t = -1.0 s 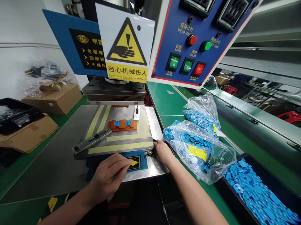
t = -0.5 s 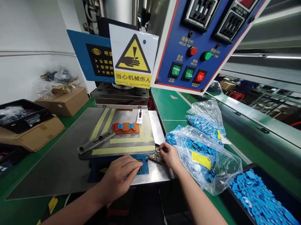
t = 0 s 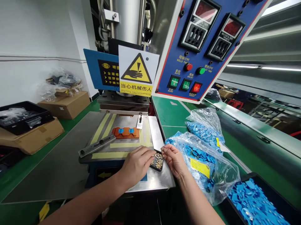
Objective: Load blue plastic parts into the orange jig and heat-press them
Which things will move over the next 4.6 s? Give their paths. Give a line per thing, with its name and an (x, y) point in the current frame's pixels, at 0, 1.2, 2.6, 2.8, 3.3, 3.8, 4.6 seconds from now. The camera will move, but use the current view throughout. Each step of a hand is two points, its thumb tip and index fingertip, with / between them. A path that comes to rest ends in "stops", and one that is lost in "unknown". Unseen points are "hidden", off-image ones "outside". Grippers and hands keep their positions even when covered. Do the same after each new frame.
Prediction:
tiny brass insert: (162, 150) (147, 144) hidden hidden hidden hidden hidden
left hand: (153, 157)/(158, 154) (113, 136)/(113, 137) (118, 127)/(123, 131) (116, 127)/(123, 131) (118, 127)/(123, 129) (112, 132)/(114, 130) (154, 164)/(159, 160)
right hand: (164, 149)/(165, 148) (149, 146)/(151, 143) (138, 130)/(131, 128) (154, 136)/(149, 132) (157, 161)/(154, 160) (156, 159)/(155, 161) (158, 158)/(156, 160)

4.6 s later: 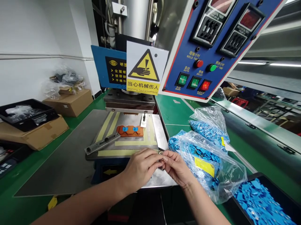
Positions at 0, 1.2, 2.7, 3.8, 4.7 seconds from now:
left hand: (160, 162)/(165, 159) (119, 152)/(122, 149) (121, 128)/(127, 131) (84, 157)/(88, 153) (86, 164)/(93, 163)
right hand: (163, 157)/(162, 159) (161, 159)/(158, 160) (139, 130)/(137, 131) (137, 130)/(131, 128) (164, 154)/(165, 148)

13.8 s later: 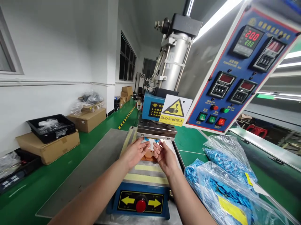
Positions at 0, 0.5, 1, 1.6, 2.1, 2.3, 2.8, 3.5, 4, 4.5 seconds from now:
small blue plastic part: (146, 139) (146, 141) (147, 143) (165, 173) outside hidden hidden hidden hidden hidden
small blue plastic part: (158, 141) (157, 141) (157, 141) (173, 182) outside hidden hidden hidden hidden hidden

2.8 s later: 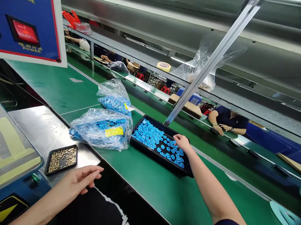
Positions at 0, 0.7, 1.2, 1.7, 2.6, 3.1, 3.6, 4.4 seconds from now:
small blue plastic part: hidden hidden hidden (71, 158) hidden outside outside outside
small blue plastic part: hidden hidden hidden hidden hidden (26, 146) outside outside
left hand: (102, 171)/(103, 170) (79, 198)/(84, 194) (88, 190)/(91, 188) (77, 159)/(82, 148) unknown
right hand: (172, 136)/(172, 138) (105, 130)/(107, 126) (105, 120)/(108, 121) (73, 155)/(83, 149) (107, 122)/(108, 120) outside/(4, 147) outside outside

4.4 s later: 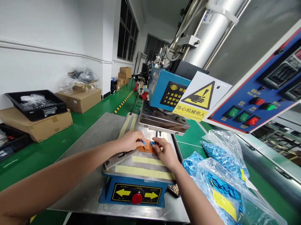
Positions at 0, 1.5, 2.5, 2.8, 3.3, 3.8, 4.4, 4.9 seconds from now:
left hand: (144, 144)/(146, 143) (142, 142)/(146, 145) (143, 143)/(146, 146) (145, 148)/(148, 144) (155, 159)/(156, 147) (157, 156)/(157, 146) (166, 181)/(170, 172) (170, 186)/(174, 180)
right hand: (154, 145)/(150, 139) (156, 148)/(152, 139) (160, 158)/(153, 142) (167, 159)/(162, 142) (188, 175)/(182, 165) (171, 185)/(169, 183) (173, 180)/(168, 178) (180, 177)/(180, 178)

